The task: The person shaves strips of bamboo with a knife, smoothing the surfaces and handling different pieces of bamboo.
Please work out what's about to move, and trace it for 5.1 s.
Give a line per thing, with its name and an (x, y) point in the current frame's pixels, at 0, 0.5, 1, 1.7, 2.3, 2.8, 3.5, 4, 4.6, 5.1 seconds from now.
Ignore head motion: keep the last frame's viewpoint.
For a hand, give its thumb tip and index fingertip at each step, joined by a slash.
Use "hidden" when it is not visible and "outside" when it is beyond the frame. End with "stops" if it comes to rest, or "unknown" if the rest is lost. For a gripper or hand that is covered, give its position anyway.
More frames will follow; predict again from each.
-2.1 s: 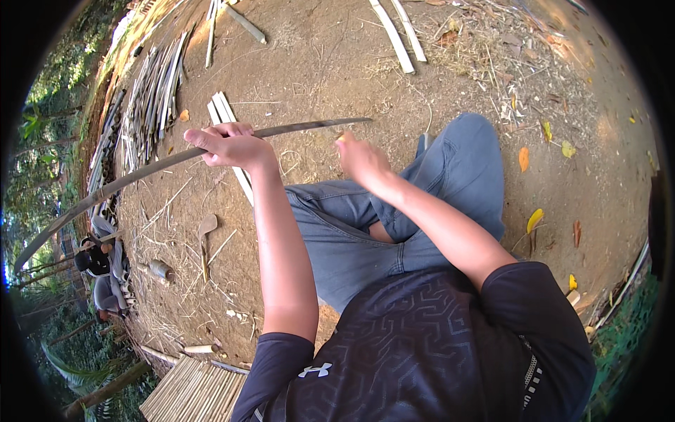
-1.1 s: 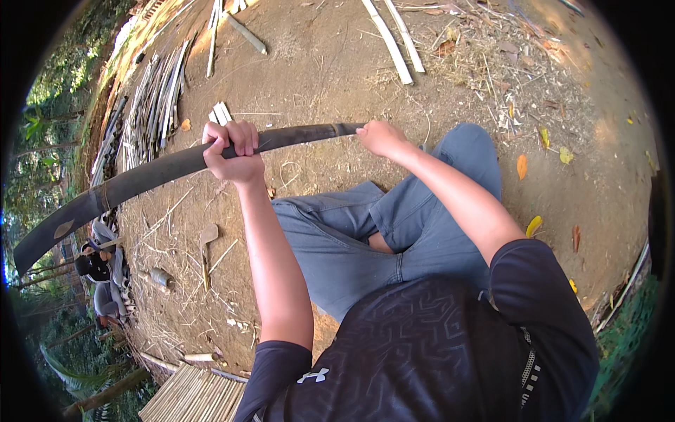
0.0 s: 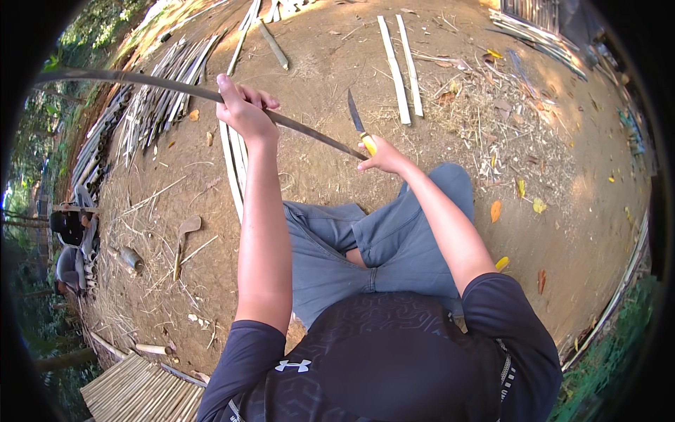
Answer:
long split bamboo strip: (211, 95) (256, 103) (299, 96) (324, 133) (278, 125) (242, 116) (214, 101) (185, 113) (206, 90) (243, 66)
yellow-handled knife: (362, 130) (381, 121) (382, 118) (346, 137) (384, 150) (385, 155) (389, 154) (295, 108) (344, 117) (400, 127)
left hand: (216, 78)/(242, 100) (149, 73)/(185, 61) (263, 128)/(263, 131) (352, 207)/(320, 182) (267, 162)/(266, 164) (190, 142)/(207, 145) (73, 95)/(86, 102) (66, 131)/(90, 125) (74, 71)/(79, 79) (121, 70)/(129, 75)
right hand: (358, 168)/(363, 147) (373, 160)/(374, 144) (366, 148)/(372, 140) (331, 159)/(335, 157) (374, 161)/(376, 164) (379, 171)/(384, 174) (384, 164)/(386, 169) (303, 121)/(305, 130) (351, 127)/(347, 137) (400, 135)/(393, 142)

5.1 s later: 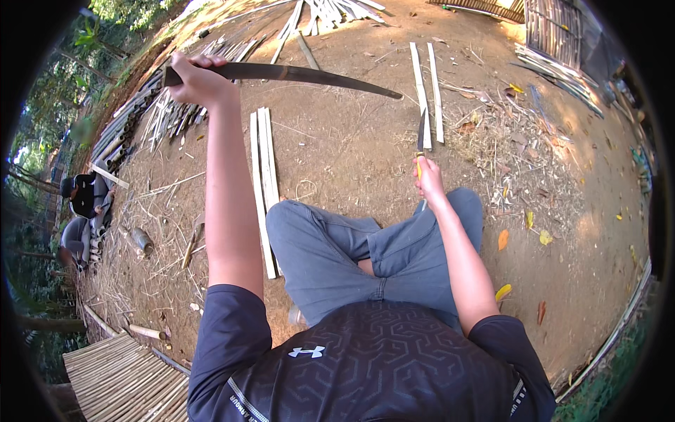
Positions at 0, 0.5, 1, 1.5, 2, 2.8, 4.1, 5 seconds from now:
long split bamboo strip: (290, 74) (290, 135) (322, 180) (338, 192) (354, 190) (360, 197) stops
yellow-handled knife: (420, 150) (374, 142) (359, 160) (370, 162) (379, 174) (376, 208) (371, 211) (370, 193)
left hand: (179, 53)/(186, 60) (207, 155)/(216, 140) (255, 235)/(251, 220) (320, 220)/(319, 224) (347, 227)/(342, 226) (355, 231)/(354, 235) (356, 236)/(356, 237) (352, 237)/(349, 238)
right hand: (420, 157)/(412, 164) (353, 136)/(354, 146) (329, 167)/(334, 166) (345, 174)/(353, 171) (366, 188)/(369, 186) (384, 212)/(394, 214) (377, 215)/(388, 216) (377, 200)/(387, 198)

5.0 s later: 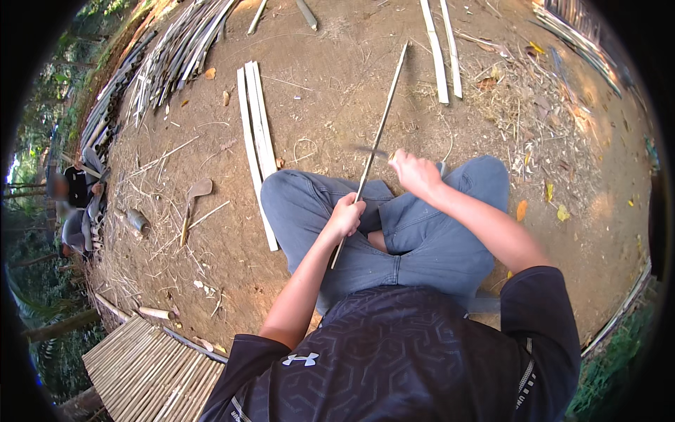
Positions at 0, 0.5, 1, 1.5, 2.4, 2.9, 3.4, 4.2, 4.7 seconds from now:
yellow-handled knife: (384, 154) (395, 133) (408, 109) (439, 109) (399, 168) (389, 182) (388, 190) (397, 168) (394, 166)
left hand: (363, 205)/(360, 206) (364, 205)/(361, 205) (363, 209)/(361, 209) (367, 209)/(364, 209) (381, 205)/(372, 199) (379, 206)/(367, 200) (380, 206)/(372, 208) stops
right hand: (392, 162)/(403, 160) (401, 134)/(410, 136) (408, 114)/(416, 117) (439, 102)/(445, 114) (409, 174)/(420, 172) (397, 191)/(410, 190) (395, 197)/(408, 194) (403, 179)/(415, 176) (401, 175)/(413, 168)

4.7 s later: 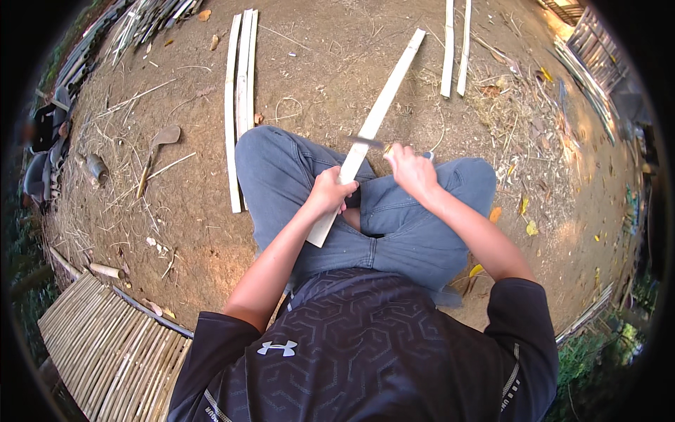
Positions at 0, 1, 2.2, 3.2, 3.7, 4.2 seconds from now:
yellow-handled knife: (382, 146) (388, 125) (394, 105) (395, 112) (409, 127) (377, 147)
right hand: (387, 156)/(400, 152) (393, 132)/(402, 137) (402, 110)/(409, 113) (403, 123)/(408, 121) (403, 133)/(409, 133) (387, 148)/(390, 148)

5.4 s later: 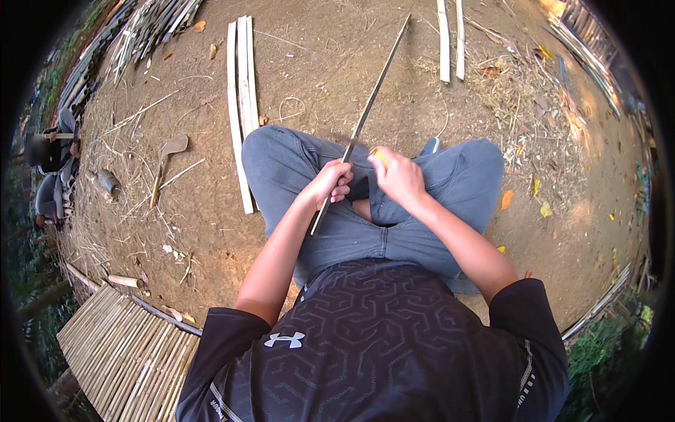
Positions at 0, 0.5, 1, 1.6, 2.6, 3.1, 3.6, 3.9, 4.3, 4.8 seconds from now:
yellow-handled knife: (370, 151) (385, 134) (364, 149) (377, 142) (386, 128) (381, 115) (382, 109) (388, 103) (375, 114) (369, 98)
right hand: (373, 161)/(379, 154) (385, 149)/(392, 148) (371, 160)/(378, 156) (379, 147)/(388, 146) (385, 134)/(390, 132) (384, 124)/(392, 125) (384, 117)/(392, 118) (383, 119)/(391, 121) (385, 114)/(392, 113) (375, 102)/(382, 103)

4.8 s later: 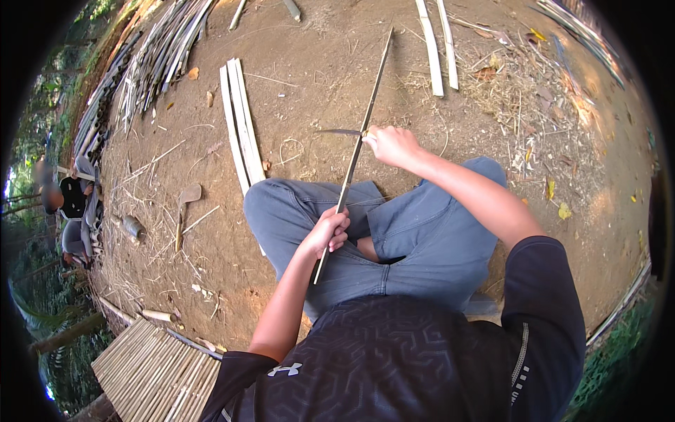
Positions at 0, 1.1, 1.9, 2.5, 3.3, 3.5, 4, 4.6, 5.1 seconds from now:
yellow-handled knife: (360, 133) (401, 108) (418, 95) (389, 143) (414, 112) (401, 125) (381, 149) (372, 157) (391, 136)
left hand: (347, 219)/(341, 219) (349, 217)/(345, 217) (355, 217)/(352, 215) (364, 221)/(357, 214) (362, 222)/(359, 215) (358, 221)/(351, 215) (351, 219)/(347, 214) (352, 217)/(350, 213) (347, 224)/(356, 207)
right hand: (366, 137)/(375, 134) (401, 109)/(409, 115) (418, 97)/(427, 102) (397, 141)/(408, 142) (407, 116)/(412, 115) (401, 128)/(402, 126) (387, 151)/(386, 148) (377, 163)/(379, 155) (397, 139)/(401, 143)

